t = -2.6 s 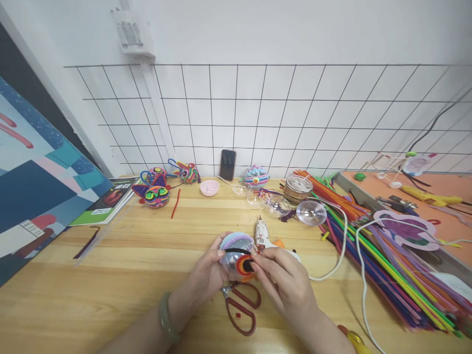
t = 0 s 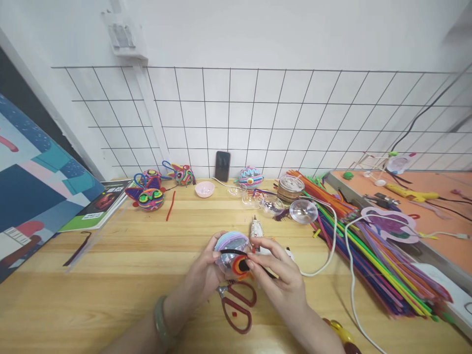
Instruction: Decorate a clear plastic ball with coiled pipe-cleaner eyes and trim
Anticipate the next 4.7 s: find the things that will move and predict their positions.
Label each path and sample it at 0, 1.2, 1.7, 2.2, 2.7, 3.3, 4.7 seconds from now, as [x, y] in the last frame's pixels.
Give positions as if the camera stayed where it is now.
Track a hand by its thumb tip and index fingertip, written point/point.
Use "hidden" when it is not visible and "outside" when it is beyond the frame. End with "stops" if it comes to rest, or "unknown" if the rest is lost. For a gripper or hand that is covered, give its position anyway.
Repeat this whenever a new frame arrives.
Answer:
black pipe cleaner: [249, 256] [248, 255] [248, 255] [248, 255] [242, 258] [238, 256] [232, 255]
left hand: [223, 254]/[230, 236] [222, 252]/[231, 230] [221, 253]/[232, 230] [216, 244]/[231, 231] [224, 249]/[227, 227] [238, 262]/[232, 235] [230, 246]/[227, 235]
right hand: [254, 262]/[246, 258] [253, 263]/[246, 258] [253, 262]/[245, 258] [252, 262]/[246, 257] [249, 266]/[242, 262] [248, 265]/[240, 263] [243, 273]/[232, 263]

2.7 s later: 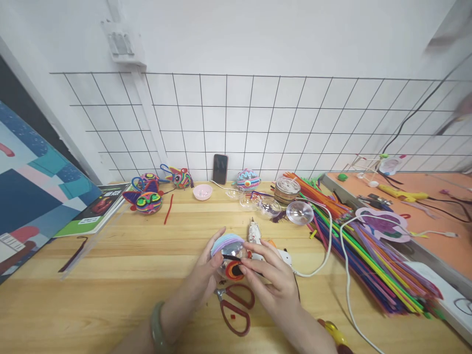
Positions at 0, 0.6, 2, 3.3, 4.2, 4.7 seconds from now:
black pipe cleaner: [240, 260] [236, 258] [230, 257] [230, 258] [232, 264] [233, 265]
left hand: [222, 252]/[225, 230] [237, 264]/[230, 237] [228, 249]/[225, 237] [229, 250]/[226, 240] [240, 267]/[223, 233] [240, 279]/[231, 238]
right hand: [247, 268]/[240, 264] [246, 267]/[238, 265] [242, 274]/[231, 265] [241, 274]/[233, 269] [249, 274]/[236, 261] [242, 272]/[231, 261]

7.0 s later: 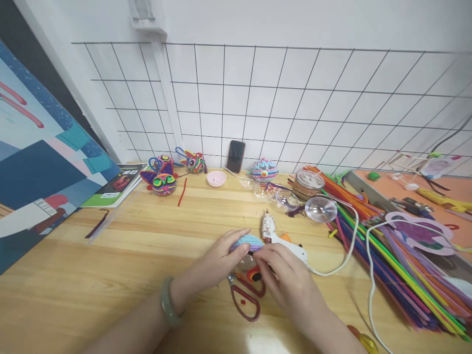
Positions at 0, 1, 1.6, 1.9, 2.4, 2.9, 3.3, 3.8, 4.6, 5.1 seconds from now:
clear plastic ball with pipe-cleaner eyes: [248, 255] [244, 242] stops
left hand: [248, 246]/[252, 229] [234, 225]/[241, 218] [233, 225]/[239, 217] stops
right hand: [263, 260]/[253, 258] [272, 259]/[261, 248] [268, 261]/[255, 244] [269, 261]/[257, 246] [268, 262]/[256, 241] [265, 263]/[255, 242] [264, 261]/[259, 239] [268, 268]/[256, 248] [267, 267]/[255, 249] [266, 269]/[254, 251]

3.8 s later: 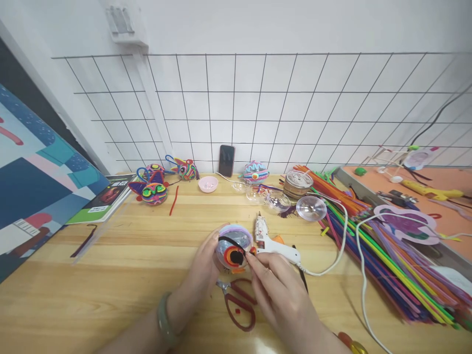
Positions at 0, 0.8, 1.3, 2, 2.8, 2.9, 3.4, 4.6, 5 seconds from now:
left hand: [222, 234]/[229, 226] [221, 234]/[228, 223] [219, 234]/[227, 225] [219, 235]/[226, 226] [219, 235]/[226, 227] [218, 235]/[226, 226] [218, 234]/[226, 227] [213, 232]/[231, 228] [234, 252]/[227, 225]

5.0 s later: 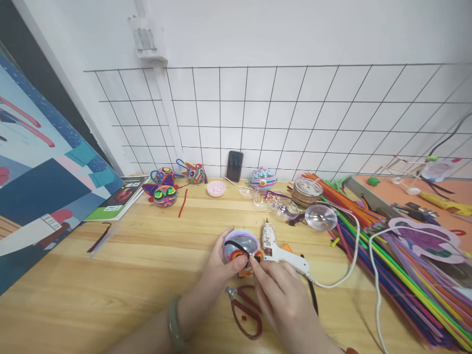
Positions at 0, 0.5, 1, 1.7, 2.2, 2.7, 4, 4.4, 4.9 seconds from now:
black pipe cleaner: [246, 253] [238, 251] [245, 257] [245, 258] [250, 261] [250, 265] [246, 259] [247, 268] [252, 267]
left hand: [243, 256]/[236, 229] [242, 251]/[235, 231] [240, 250]/[234, 231] [243, 251]/[236, 231] [244, 253]/[234, 232] [245, 256]/[237, 234] [251, 260]/[244, 237] [242, 248]/[241, 234] [237, 246]/[231, 227]
right hand: [260, 278]/[248, 260] [257, 280]/[245, 262] [255, 282]/[244, 265] [260, 279]/[246, 265] [259, 279]/[245, 267] [260, 276]/[249, 270] [266, 277]/[253, 275] [266, 278]/[253, 275] [266, 277]/[257, 276]

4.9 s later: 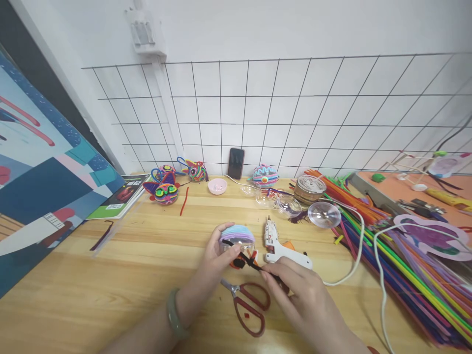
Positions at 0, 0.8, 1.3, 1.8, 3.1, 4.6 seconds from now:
clear plastic ball with pipe-cleaner eyes: [237, 246] [218, 230] [213, 230] [222, 234] [227, 236] [222, 230]
black pipe cleaner: [254, 265] [227, 258] [205, 254] [232, 272] [238, 208] [253, 222]
white hot glue gun: [280, 251] [280, 251] [277, 249] [287, 235] [332, 238] [267, 264]
left hand: [239, 245]/[233, 225] [204, 222]/[212, 208] [198, 220]/[213, 209] [208, 230]/[217, 209] [222, 226]/[226, 219] [220, 225]/[217, 212]
right hand: [269, 275]/[260, 275] [265, 275]/[262, 285] [301, 260]/[288, 246] [293, 245]/[290, 233] [302, 243]/[303, 238] [265, 277]/[270, 299]

